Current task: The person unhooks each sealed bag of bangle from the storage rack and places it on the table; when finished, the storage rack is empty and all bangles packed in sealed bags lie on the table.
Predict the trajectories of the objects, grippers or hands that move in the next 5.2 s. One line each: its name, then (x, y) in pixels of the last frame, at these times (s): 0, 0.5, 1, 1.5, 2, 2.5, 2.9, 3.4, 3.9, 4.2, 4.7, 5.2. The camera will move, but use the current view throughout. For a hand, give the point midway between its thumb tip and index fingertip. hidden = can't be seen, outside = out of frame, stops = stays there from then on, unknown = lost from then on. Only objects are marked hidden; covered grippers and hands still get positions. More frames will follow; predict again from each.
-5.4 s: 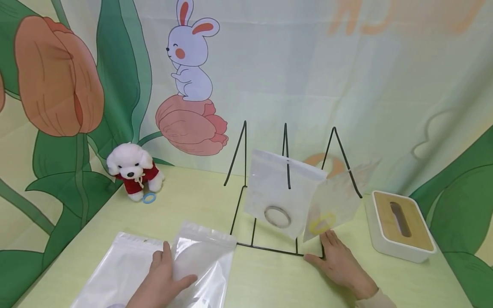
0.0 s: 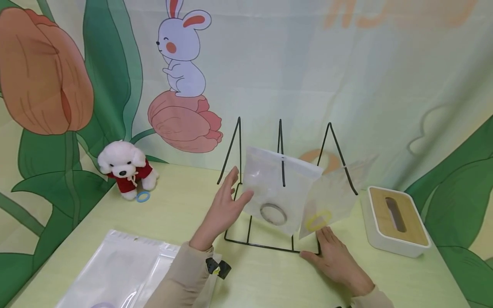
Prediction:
sealed bag with gray-brown bangle: (277, 192) (277, 192) (279, 193) (279, 192) (282, 192) (278, 193) (279, 192) (277, 192) (274, 196) (273, 197) (269, 196) (269, 198)
left hand: (244, 176) (244, 171) (254, 176) (248, 179) (250, 182) (251, 181) (250, 180) (251, 180) (253, 176) (256, 176) stops

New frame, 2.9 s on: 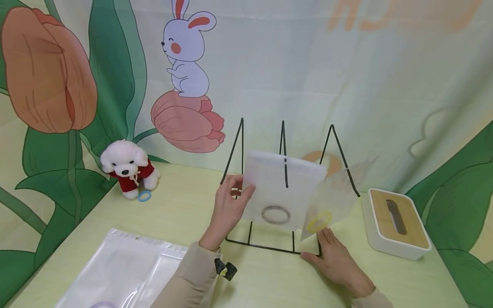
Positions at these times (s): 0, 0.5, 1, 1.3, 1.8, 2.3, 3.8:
sealed bag with gray-brown bangle: (281, 192) (279, 192) (277, 197) (276, 197) (272, 197) (272, 199) (274, 208)
left hand: (252, 181) (254, 180) (256, 177) (259, 177) (263, 177) (262, 175) (260, 181)

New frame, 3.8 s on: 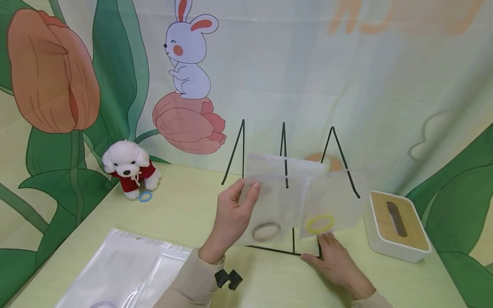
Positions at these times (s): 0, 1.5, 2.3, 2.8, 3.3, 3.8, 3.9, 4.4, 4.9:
sealed bag with gray-brown bangle: (273, 210) (275, 218) (272, 223) (273, 239) (276, 268) (284, 288) (284, 288) (271, 285) (262, 286)
left hand: (261, 182) (259, 190) (254, 193) (251, 205) (250, 228) (256, 252) (257, 253) (253, 253) (246, 255)

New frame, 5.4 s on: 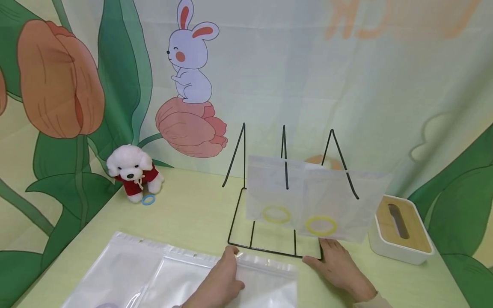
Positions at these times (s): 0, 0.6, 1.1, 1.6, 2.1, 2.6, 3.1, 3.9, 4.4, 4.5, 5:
left hand: (241, 257) (246, 260) (238, 262) (233, 265) (229, 278) (229, 278) (227, 279) (223, 248) (235, 220) (239, 221) (241, 221)

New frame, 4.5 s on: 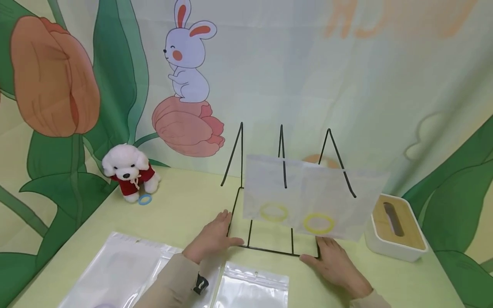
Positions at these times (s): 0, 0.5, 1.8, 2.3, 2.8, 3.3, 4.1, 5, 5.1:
right hand: (303, 233) (304, 234) (304, 242) (293, 233) (301, 215) (306, 207) (308, 195) (301, 178) (301, 176)

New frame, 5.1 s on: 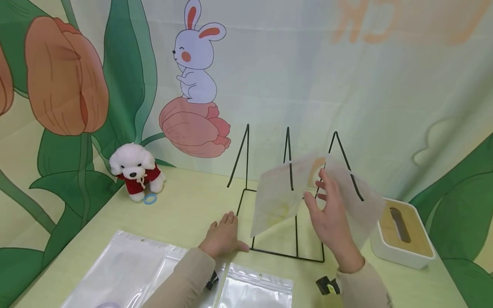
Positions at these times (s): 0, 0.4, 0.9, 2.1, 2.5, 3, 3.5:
sealed bag with pale yellow-green bangle: (282, 194) (282, 194) (280, 203) (287, 213) (289, 216) (289, 220) (290, 227)
right hand: (308, 179) (309, 172) (309, 176) (311, 194) (311, 198) (312, 202) (315, 207)

